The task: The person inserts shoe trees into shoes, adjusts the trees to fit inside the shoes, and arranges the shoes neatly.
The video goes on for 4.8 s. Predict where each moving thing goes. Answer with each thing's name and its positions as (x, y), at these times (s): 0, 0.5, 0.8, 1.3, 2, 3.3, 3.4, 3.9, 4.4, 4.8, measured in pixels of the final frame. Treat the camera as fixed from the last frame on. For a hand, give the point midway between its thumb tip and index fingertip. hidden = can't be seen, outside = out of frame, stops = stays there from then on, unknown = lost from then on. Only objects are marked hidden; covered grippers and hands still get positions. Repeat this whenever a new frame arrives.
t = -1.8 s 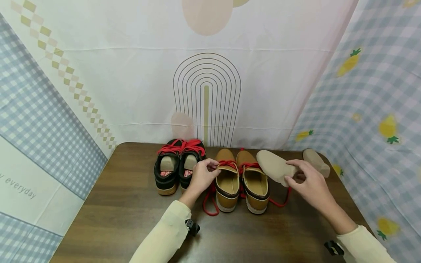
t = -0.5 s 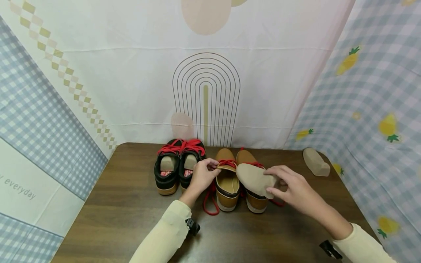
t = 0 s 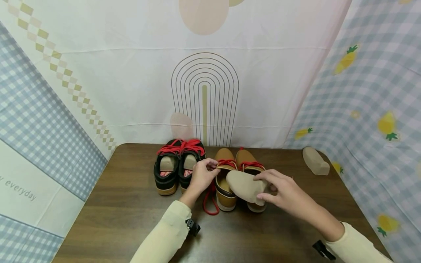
beige shoe tree: (246, 186) (239, 188) (235, 187) (230, 185) (228, 183) (226, 182) (227, 182) (225, 180) stops
right hand: (256, 188) (247, 189) (243, 189) (237, 188) (232, 184) (229, 179) (228, 179) (226, 176) stops

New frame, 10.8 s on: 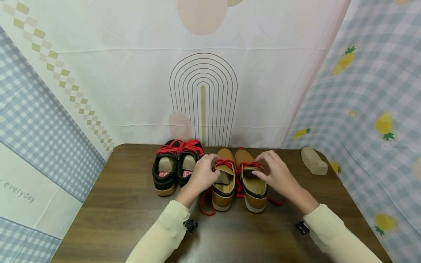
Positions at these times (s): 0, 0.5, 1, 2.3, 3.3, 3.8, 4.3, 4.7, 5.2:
left hand: (221, 164) (241, 162) (248, 165) stops
right hand: (256, 167) (274, 167) (293, 164) (321, 162) (319, 163) (320, 164) (319, 164) stops

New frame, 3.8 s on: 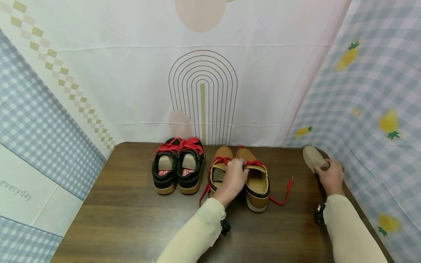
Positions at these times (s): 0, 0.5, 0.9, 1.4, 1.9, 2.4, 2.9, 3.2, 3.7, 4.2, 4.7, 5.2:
beige shoe tree: (314, 159) (315, 159) (314, 161) (310, 160) (306, 160) (300, 161) (296, 162) (293, 163) (286, 169) (280, 175) (273, 182) (268, 186)
right hand: (322, 163) (321, 163) (320, 164) (317, 163) (314, 164) (311, 164) (306, 165) (304, 167) (297, 172) (292, 178) (286, 186) (279, 187)

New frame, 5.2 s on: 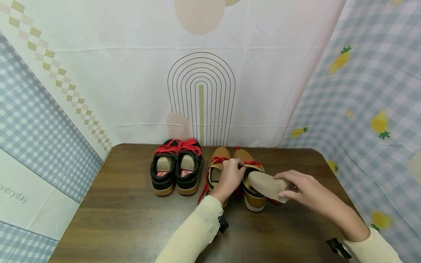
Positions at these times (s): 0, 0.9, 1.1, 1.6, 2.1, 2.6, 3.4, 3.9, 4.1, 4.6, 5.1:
beige shoe tree: (266, 186) (260, 181) (258, 181) (254, 180) stops
right hand: (277, 187) (263, 183) (261, 181) (256, 181) (254, 180) (252, 178) (252, 174) (253, 176) (253, 173) stops

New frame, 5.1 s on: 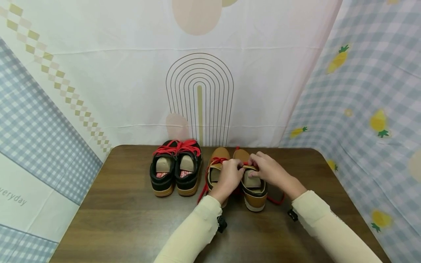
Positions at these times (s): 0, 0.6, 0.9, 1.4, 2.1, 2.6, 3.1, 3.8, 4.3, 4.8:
beige shoe tree: (253, 179) (250, 178) (250, 178) (249, 178) (245, 169) stops
tan shoe with red laces: (252, 180) (252, 180) (251, 180) (251, 180) (251, 180) (251, 180) (245, 180) (240, 172) stops
left hand: (246, 168) (246, 167) (246, 167) (246, 168) (229, 163) (215, 167) (214, 173) (212, 167) stops
right hand: (251, 171) (251, 169) (251, 170) (253, 169) (262, 172) (263, 178) (257, 178) (252, 172) stops

